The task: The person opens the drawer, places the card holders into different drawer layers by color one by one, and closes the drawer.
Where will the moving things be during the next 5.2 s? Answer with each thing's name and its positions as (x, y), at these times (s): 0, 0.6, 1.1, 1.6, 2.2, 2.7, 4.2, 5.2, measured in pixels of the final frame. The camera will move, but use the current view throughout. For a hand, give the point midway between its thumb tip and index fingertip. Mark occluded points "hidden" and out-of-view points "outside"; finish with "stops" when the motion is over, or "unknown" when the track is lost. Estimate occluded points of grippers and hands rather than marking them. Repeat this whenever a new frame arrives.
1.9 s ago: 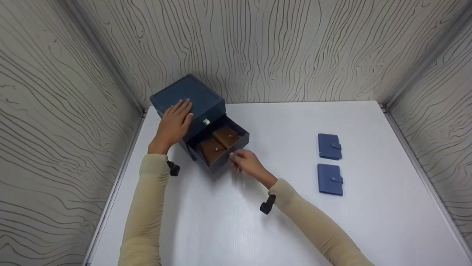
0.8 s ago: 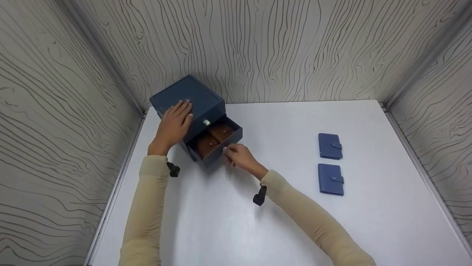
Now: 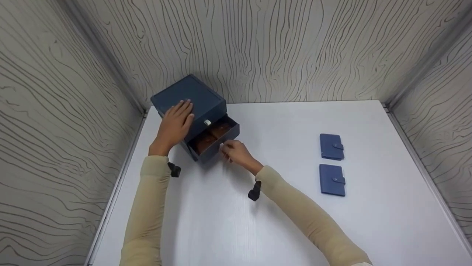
dark blue drawer with pull tab: (216, 140) (214, 138) (211, 136) (209, 135) stops
right hand: (227, 155) (223, 152) (220, 149) (217, 146) (215, 145) (215, 144) (224, 151) (220, 153)

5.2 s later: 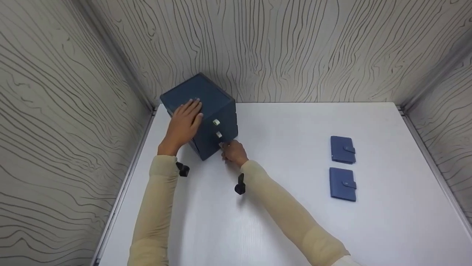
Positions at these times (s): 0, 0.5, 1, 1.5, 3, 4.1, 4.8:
dark blue drawer with pull tab: (217, 146) (218, 146) (222, 146) (223, 147) (228, 153) (231, 156) (231, 156)
right hand: (227, 153) (228, 155) (232, 158) (236, 162) (245, 172) (253, 179) (255, 180)

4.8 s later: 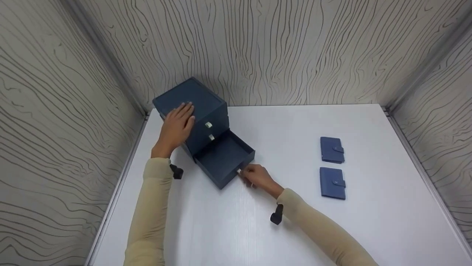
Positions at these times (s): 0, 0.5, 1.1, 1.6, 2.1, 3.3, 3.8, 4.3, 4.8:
right hand: (247, 181) (257, 176) (276, 164) (292, 156) (308, 150) (339, 146) (346, 148) (349, 155) (346, 157)

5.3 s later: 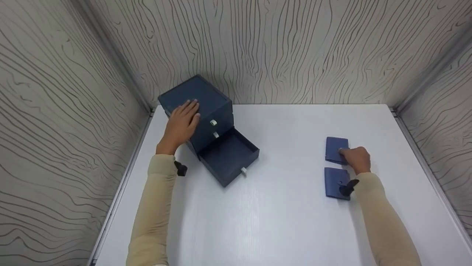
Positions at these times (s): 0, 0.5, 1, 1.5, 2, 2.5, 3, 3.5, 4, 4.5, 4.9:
blue card holder: (337, 150) (338, 150) (339, 150) (339, 149) (339, 146) (335, 144) (333, 142) (331, 140) (327, 138) (323, 137) (320, 135)
right hand: (350, 159) (351, 157) (355, 157) (356, 155) (355, 152) (351, 150) (349, 148) (346, 145) (341, 143) (338, 141) (335, 138)

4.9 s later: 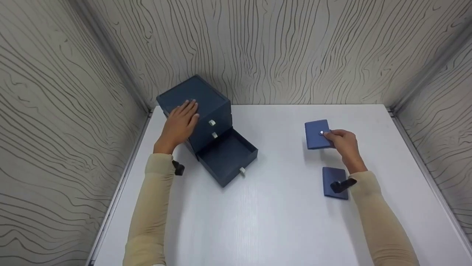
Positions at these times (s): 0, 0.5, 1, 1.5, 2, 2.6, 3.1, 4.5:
blue card holder: (318, 134) (314, 131) (306, 129) (301, 127) (295, 127) (285, 127) (278, 129) (261, 134)
right hand: (333, 138) (329, 135) (322, 132) (316, 130) (310, 130) (300, 130) (293, 132) (275, 136)

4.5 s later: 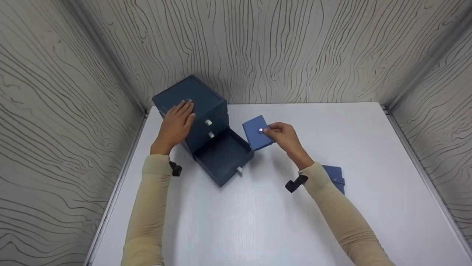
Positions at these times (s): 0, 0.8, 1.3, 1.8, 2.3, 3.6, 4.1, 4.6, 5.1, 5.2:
blue card holder: (257, 133) (248, 137) (243, 139) (236, 142) (230, 145) (223, 151) (221, 154) (218, 160) stops
right hand: (271, 135) (262, 139) (256, 140) (249, 143) (243, 147) (235, 154) (232, 155) (230, 160) stops

